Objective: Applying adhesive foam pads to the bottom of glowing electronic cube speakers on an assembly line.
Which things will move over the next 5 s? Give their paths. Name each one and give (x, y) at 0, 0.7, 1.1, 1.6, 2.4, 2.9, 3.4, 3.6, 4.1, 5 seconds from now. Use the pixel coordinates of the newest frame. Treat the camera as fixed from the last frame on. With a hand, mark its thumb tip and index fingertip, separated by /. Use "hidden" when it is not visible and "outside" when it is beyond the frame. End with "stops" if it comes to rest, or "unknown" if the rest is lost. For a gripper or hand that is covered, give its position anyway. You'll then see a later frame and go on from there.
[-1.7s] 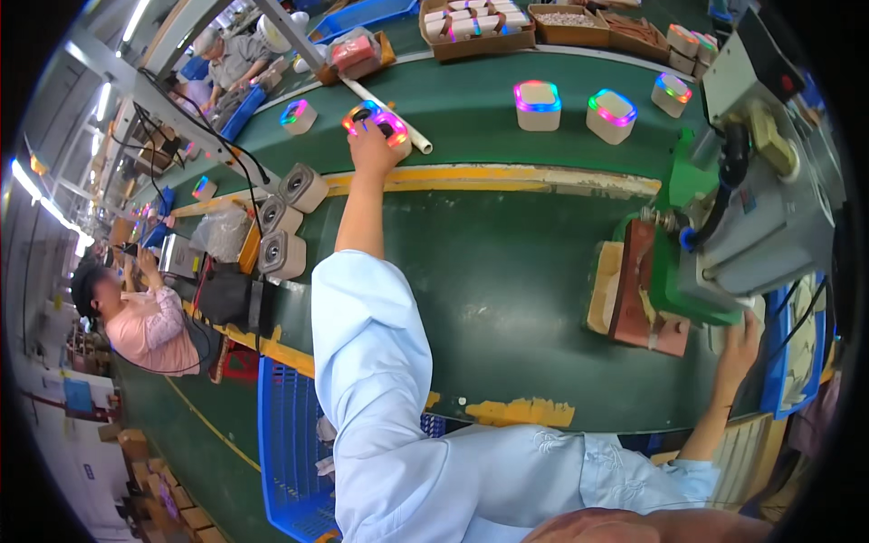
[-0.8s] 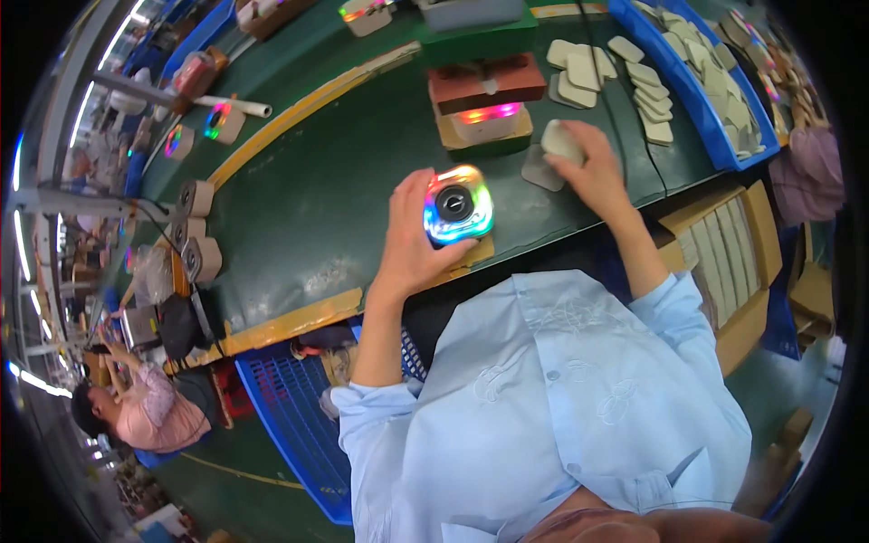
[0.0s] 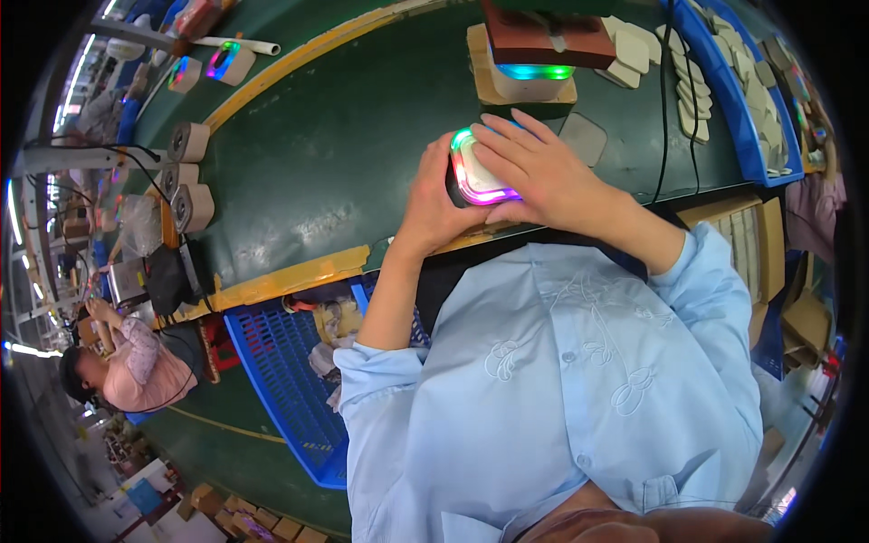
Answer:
glowing cube speaker: (530, 79) (535, 81) (383, 48) outside stops
glowing cube speaker: (485, 168) (628, 110) (536, 105) (537, 98) (539, 83) (539, 83) (533, 83) (452, 100) outside outside
glowing cube speaker: (231, 62) (231, 62) (231, 62) (245, 68) (465, 175) (463, 174) (629, 102) (559, 77) (516, 83) (516, 83)
glowing cube speaker: (185, 73) (185, 73) (185, 73) (185, 73) (185, 73) (185, 73) (185, 73) (185, 73) (185, 73) (218, 65)
cream square pad: (486, 167) (630, 98) hidden hidden hidden hidden hidden (431, 95) outside outside
cream square pad: hidden hidden hidden (614, 126) (522, 213) (455, 190) (661, 103) hidden hidden hidden
left hand: (497, 207)/(462, 135) (541, 100)/(498, 29) (403, 78)/(365, 50) (264, 65)/(228, 62) (484, 222)/(442, 134) (483, 210)/(440, 140) (529, 98)/(487, 29) (464, 137)/(419, 79) outside (233, 66)/(214, 69)
right hand: (503, 215)/(479, 144) (609, 152)/(638, 113) (556, 123)/(579, 56) (642, 130)/(646, 113) (514, 210)/(506, 160) (481, 228)/(468, 153) (610, 135)/(632, 107) (557, 106)/(578, 44) (639, 87)/(641, 55) (639, 143)/(651, 122)

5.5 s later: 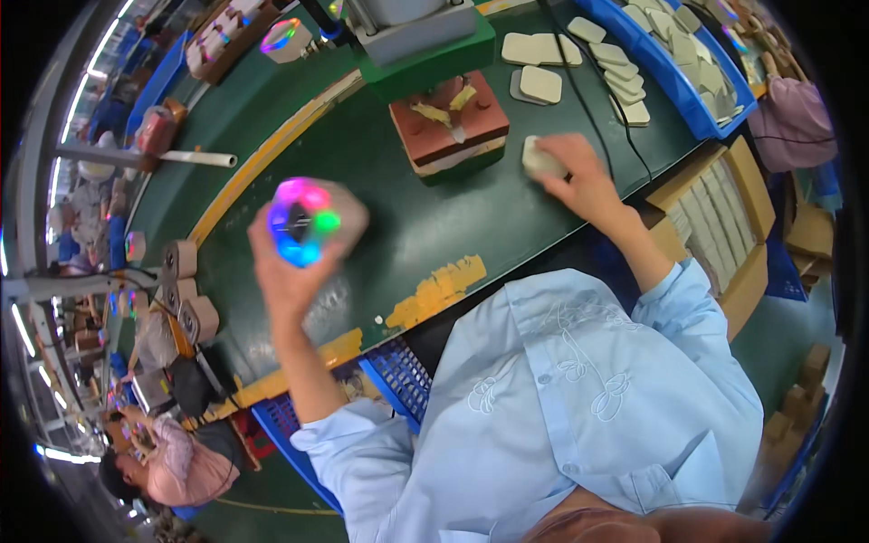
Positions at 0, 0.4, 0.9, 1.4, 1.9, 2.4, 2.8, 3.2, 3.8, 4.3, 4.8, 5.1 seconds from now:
glowing cube speaker: (444, 139) (444, 139) (444, 139) (444, 139) (444, 139) (358, 193) (320, 19) stops
glowing cube speaker: (314, 221) (451, 242) (458, 239) (447, 243) (516, 221) (465, 132) (462, 133) (459, 134) stops
unlit cube speaker: (198, 319) (198, 319) (198, 319) (198, 319) (198, 319) (198, 319) (198, 319) (196, 316) (374, 248) (412, 259) (485, 242) (537, 121)
cream square pad: hidden hidden hidden hidden hidden (347, 192) (214, 73) stops
cream square pad: (542, 157) (540, 145) (502, 190) (453, 235) (516, 209) hidden hidden hidden hidden hidden hidden hidden
cream square pad: hidden hidden hidden hidden hidden hidden hidden (542, 157) (476, 233) (414, 256) (483, 236) (548, 105)
left hand: (339, 246)/(282, 205) (467, 276)/(417, 209) (483, 276)/(422, 209) (482, 271)/(423, 206) (486, 261)/(430, 184) (386, 211)/(322, 182) (295, 103)/(255, 106) (189, 299)/(179, 329) (405, 270)/(340, 214) (444, 281)/(387, 226) (484, 290)/(433, 211) (476, 150)/(427, 92)
right hand: (543, 178)/(541, 143) (545, 165)/(543, 131) (537, 201)/(512, 177) (492, 286)/(448, 240) (528, 269)/(523, 186) (475, 155)/(473, 89) (556, 161)/(550, 135) (555, 151)/(554, 121) (492, 259)/(473, 218) (446, 281)/(407, 250) (503, 292)/(486, 209) (535, 166)/(547, 128)

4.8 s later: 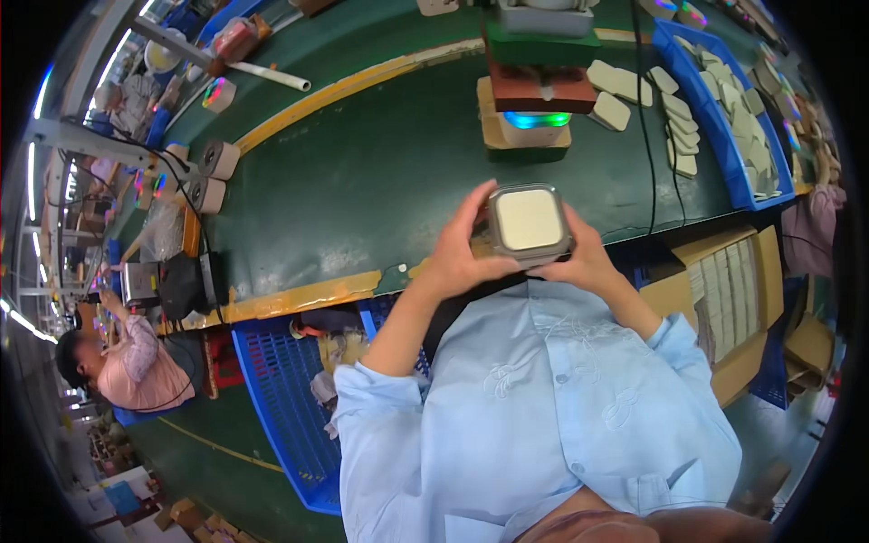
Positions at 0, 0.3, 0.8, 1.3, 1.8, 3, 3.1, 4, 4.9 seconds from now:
glowing cube speaker: (534, 128) (530, 123) (390, 85) (398, 4) stops
unlit cube speaker: (530, 224) (604, 139) hidden hidden hidden outside stops
unlit cube speaker: (220, 159) (220, 159) (220, 159) (224, 152) (248, 136) (506, 212) (507, 212) (579, 202) hidden
cream square pad: hidden hidden (389, 78) outside stops
cream square pad: (528, 219) (617, 129) hidden hidden hidden hidden hidden hidden outside
cream square pad: hidden hidden hidden hidden (595, 172) (502, 210) (505, 216) (574, 196) hidden
left hand: (516, 266)/(492, 182) (546, 142)/(518, 81) (408, 95)/(374, 72) (245, 124)/(217, 131) (253, 153)/(221, 131) (523, 255)/(484, 174) (520, 255)/(486, 174) (518, 191)/(467, 124) (366, 52)/(320, 44)
right hand: (529, 277)/(537, 199) (590, 175)/(609, 149) (593, 142)/(604, 102) (624, 162)/(624, 146) (599, 178)/(619, 140) (517, 197)/(514, 176) (517, 221)/(513, 185) (571, 246)/(587, 184) (602, 182)/(601, 156)

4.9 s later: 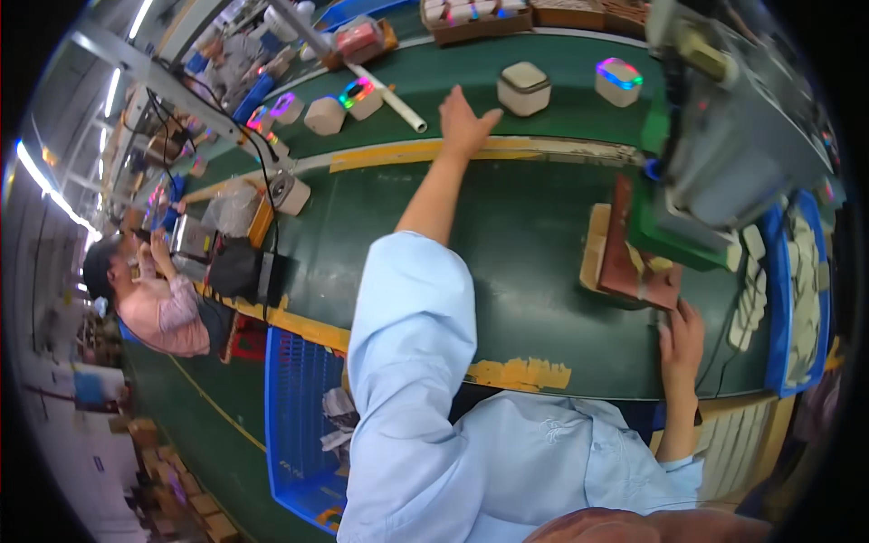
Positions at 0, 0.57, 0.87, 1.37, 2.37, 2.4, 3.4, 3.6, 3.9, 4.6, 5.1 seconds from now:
unlit cube speaker: hidden hidden hidden (634, 285) (621, 262) (609, 258) (552, 70) (552, 70) (552, 70) (552, 70) hidden
unlit cube speaker: (287, 194) (301, 190) (430, 219) (550, 343) (689, 311) (687, 305) hidden hidden hidden (636, 280) (636, 280)
glowing cube speaker: (324, 115) (324, 115) (324, 115) (324, 115) (324, 115) (324, 115) (324, 115) (353, 114) (357, 130) (627, 387) (589, 368)
cream square pad: hidden (672, 338) (651, 334) (551, 330) (699, 288) (694, 280) hidden hidden hidden hidden hidden
cream square pad: hidden hidden hidden hidden hidden hidden hidden hidden (714, 300) (670, 321) (571, 347)
left hand: (498, 114)/(455, 85) (316, 191)/(293, 174) (421, 239)/(414, 181) (542, 363)/(538, 284) (615, 290)/(601, 210) (612, 289)/(600, 213) (418, 104)/(381, 86) (375, 135)/(359, 105) (355, 134)/(337, 110) (557, 378)/(557, 300) (563, 381)/(571, 303)
right hand: (667, 330)/(677, 306) (667, 344)/(682, 313) (640, 353)/(662, 322) (552, 361)/(554, 327) (659, 331)/(691, 303) (661, 321)/(694, 293) (708, 300)/(718, 283) (723, 314)/(730, 300) (697, 308)/(726, 283) (656, 330)/(680, 310) (560, 380)/(571, 338)

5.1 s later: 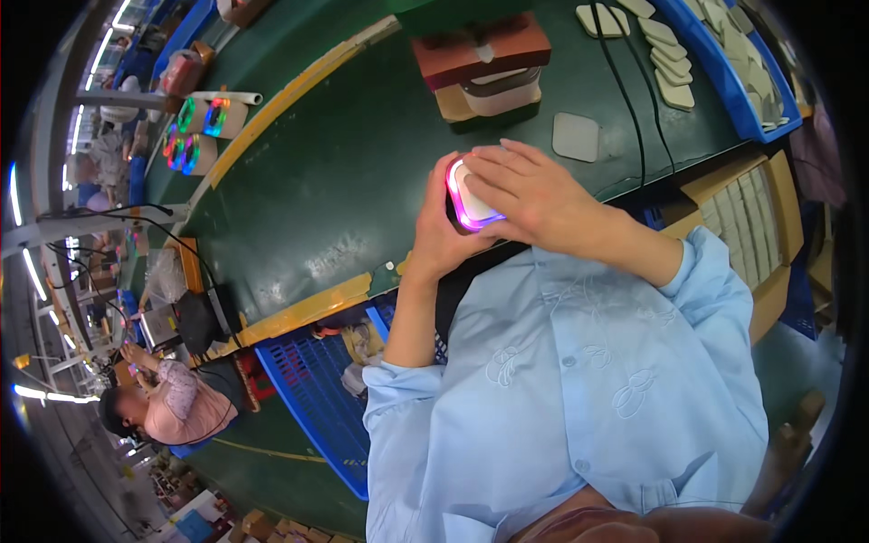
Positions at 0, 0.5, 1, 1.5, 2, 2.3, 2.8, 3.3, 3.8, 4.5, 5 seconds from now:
unlit cube speaker: (500, 92) (500, 92) (407, 138) outside stops
glowing cube speaker: (479, 193) (546, 181) (514, 78) (509, 81) (504, 85) (501, 87) (501, 87) (501, 87) (492, 87) (312, 37) outside
glowing cube speaker: (224, 118) (224, 118) (224, 118) (224, 118) (232, 117) (419, 179) (434, 207) (456, 198) (582, 95) (482, 85) (482, 85)
glowing cube speaker: (197, 153) (197, 153) (197, 153) (197, 153) (197, 153) (197, 153) (197, 153) (197, 153) (197, 153) (197, 153) (226, 117)
cream square pad: hidden hidden (389, 139) (306, 11) hidden hidden hidden hidden hidden hidden hidden
cream square pad: (479, 191) (542, 171) hidden hidden hidden hidden hidden hidden hidden (306, 32) outside
cream square pad: hidden hidden hidden hidden (591, 153) (547, 176) (450, 197) (464, 191) (581, 78) hidden hidden
left hand: (501, 231)/(456, 152) (507, 213)/(455, 132) (424, 173)/(362, 133) (285, 58)/(242, 62) (249, 111)/(216, 110) (436, 212)/(407, 135) (459, 244)/(407, 178) (477, 238)/(412, 174) (501, 108)/(449, 51) (316, 41)/(274, 49) (234, 105)/(216, 117)
right hand: (494, 231)/(468, 182) (546, 239)/(553, 147) (514, 111)/(527, 32) (599, 136)/(598, 113) (582, 160)/(584, 121) (536, 202)/(528, 154) (458, 244)/(422, 205) (490, 248)/(481, 149) (571, 142)/(595, 83) (594, 36)/(613, 11) (595, 96)/(605, 54)

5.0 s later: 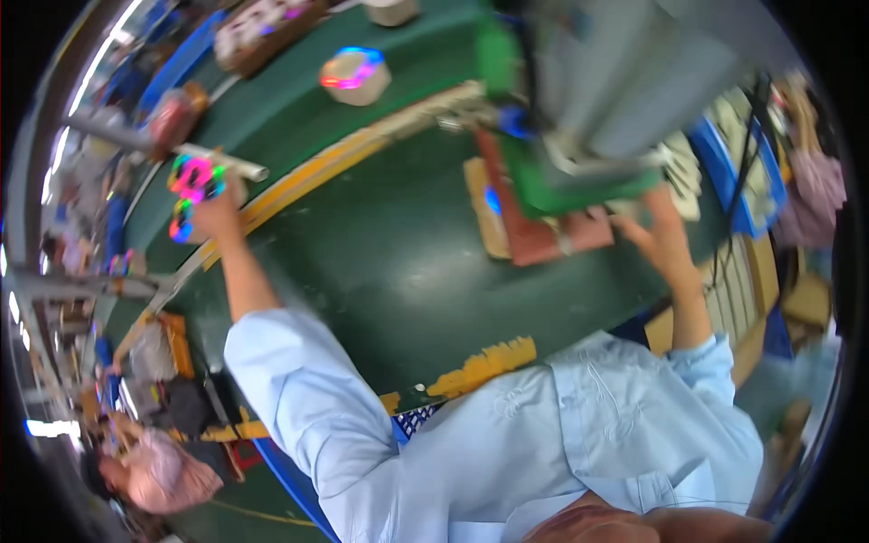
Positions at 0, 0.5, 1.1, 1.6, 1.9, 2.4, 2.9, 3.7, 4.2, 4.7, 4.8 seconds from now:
glowing cube speaker: (493, 204) (493, 204) (493, 204) (493, 204) (493, 204) (493, 204) (450, 222) (339, 60) (339, 60) hidden hidden
glowing cube speaker: (221, 194) (420, 318) (532, 349) (524, 342) (532, 340) (536, 330) (572, 215) (534, 214) stops
glowing cube speaker: (187, 224) (187, 224) (187, 224) (187, 224) (187, 224) (187, 224) (192, 219) (199, 212) (245, 237) (480, 351) (478, 357)
cream square pad: hidden hidden hidden hidden hidden hidden (441, 212) (336, 50) (336, 50) hidden hidden
cream square pad: (627, 212) (590, 252) (531, 338) (530, 329) (528, 325) (533, 324) hidden hidden hidden hidden hidden
cream square pad: hidden hidden hidden hidden hidden hidden hidden hidden (594, 270) (481, 343) (478, 341)
left hand: (229, 176)/(207, 186) (430, 330)/(367, 277) (532, 367)/(505, 296) (530, 364)/(508, 298) (521, 341)/(499, 289) (503, 335)/(489, 288) (488, 270)/(417, 215) (210, 204)/(175, 211) (270, 245)/(230, 215) (491, 360)/(439, 296) (494, 361)/(447, 297)
right hand: (620, 219)/(634, 176) (582, 278)/(601, 238) (546, 360)/(532, 329) unknown

